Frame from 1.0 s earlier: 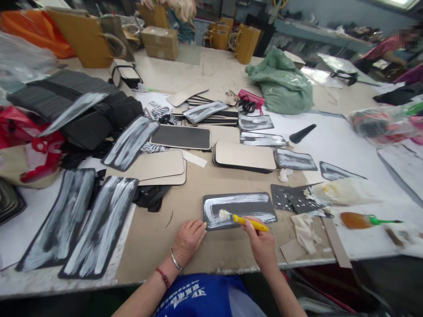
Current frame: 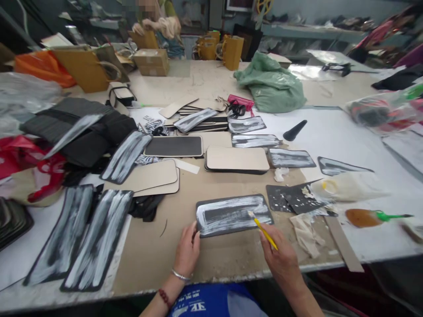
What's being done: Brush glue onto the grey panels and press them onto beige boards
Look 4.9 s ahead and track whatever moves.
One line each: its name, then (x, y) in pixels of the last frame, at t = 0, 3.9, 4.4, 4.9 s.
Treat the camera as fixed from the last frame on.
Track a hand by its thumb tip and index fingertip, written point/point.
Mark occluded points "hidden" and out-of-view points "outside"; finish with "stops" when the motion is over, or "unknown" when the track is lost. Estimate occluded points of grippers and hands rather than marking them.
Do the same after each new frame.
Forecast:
yellow-handled glue brush: (263, 231) (346, 189) (350, 190) (312, 213)
grey rectangular panel: (234, 215) (154, 190) stops
right hand: (260, 234)/(258, 224) (350, 186)/(347, 189) (347, 189)/(343, 191) (312, 209)/(308, 213)

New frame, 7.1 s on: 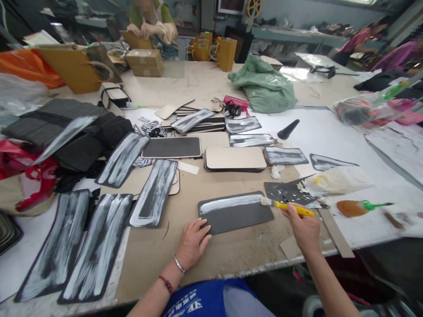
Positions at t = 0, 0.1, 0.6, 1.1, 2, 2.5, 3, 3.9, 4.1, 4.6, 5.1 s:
yellow-handled glue brush: (288, 207) (280, 214) (234, 230) (241, 232) (256, 236) (236, 225) (225, 219) (274, 206) (259, 209) (258, 221) (255, 221)
left hand: (207, 234)/(211, 226) (204, 229)/(209, 222) (198, 227)/(208, 223) (208, 237)/(209, 225) (205, 235)/(209, 224) (204, 235)/(207, 228) (205, 234)/(207, 229) (203, 232)/(207, 227) (204, 232)/(207, 227) (196, 231)/(199, 218) (195, 222)/(198, 207)
right hand: (289, 205)/(287, 205) (280, 212)/(278, 212) (237, 228)/(236, 228) unknown

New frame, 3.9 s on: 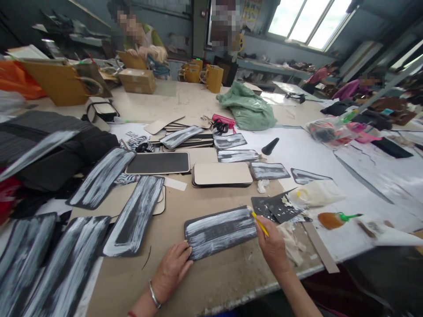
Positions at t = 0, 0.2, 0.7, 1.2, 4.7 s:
yellow-handled glue brush: (259, 223) (246, 227) (245, 240) (243, 240) (316, 197)
left hand: (188, 257)/(193, 250) (189, 257)/(193, 250) (181, 257)/(184, 240) (180, 246)/(184, 227) unknown
right hand: (255, 228)/(251, 221) (247, 228)/(242, 221) (245, 245)/(243, 238) (244, 238)/(244, 236) (326, 196)/(321, 198)

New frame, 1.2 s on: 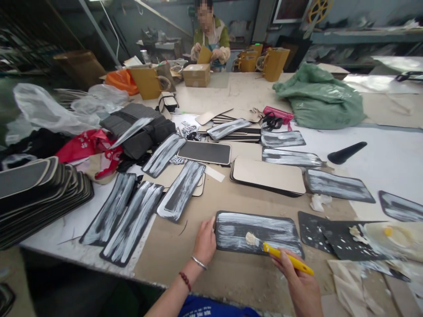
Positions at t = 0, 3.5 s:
yellow-handled glue brush: (278, 254) outside
right hand: (282, 254)/(280, 250) outside

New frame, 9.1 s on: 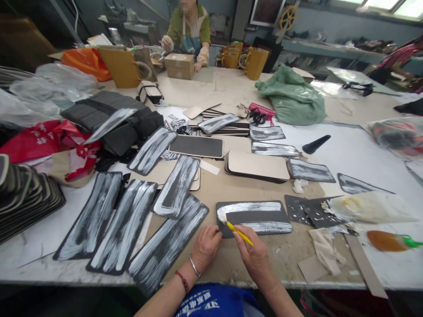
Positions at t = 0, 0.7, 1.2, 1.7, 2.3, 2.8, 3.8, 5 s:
yellow-handled glue brush: (236, 231) (278, 239) (262, 227) (321, 228) (291, 231) (275, 221) hidden (285, 235)
left hand: (219, 236)/(223, 237) (218, 237)/(221, 243) (225, 234)/(224, 228) (225, 235)/(222, 226) (220, 228)/(222, 218) (222, 223)/(219, 225) (216, 225)/(216, 216) (224, 221)/(226, 221)
right hand: (238, 235)/(234, 229) (283, 237)/(280, 237) (272, 224)/(266, 224) (323, 225)/(319, 225) (295, 228)/(291, 229) (277, 218)/(273, 219) unknown

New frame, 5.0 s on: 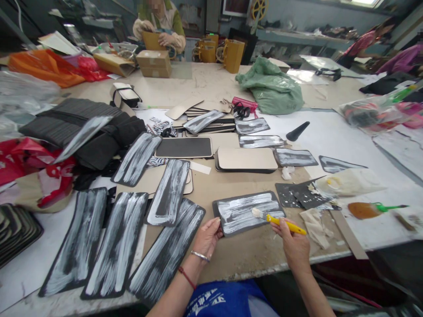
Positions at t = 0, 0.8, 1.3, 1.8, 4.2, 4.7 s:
yellow-handled glue brush: (279, 223) (279, 222) (279, 220) (281, 219) outside hidden
grey rectangular panel: (249, 213) (249, 213) (248, 214) (248, 215) (365, 244) hidden
left hand: (221, 221)/(223, 220) (221, 220)/(223, 221) (215, 227)/(218, 224) (216, 219)/(218, 216) (330, 232)/(317, 227) unknown
right hand: (280, 220)/(279, 219) (281, 219)/(278, 218) (283, 219)/(280, 218) (288, 219)/(280, 218) outside unknown

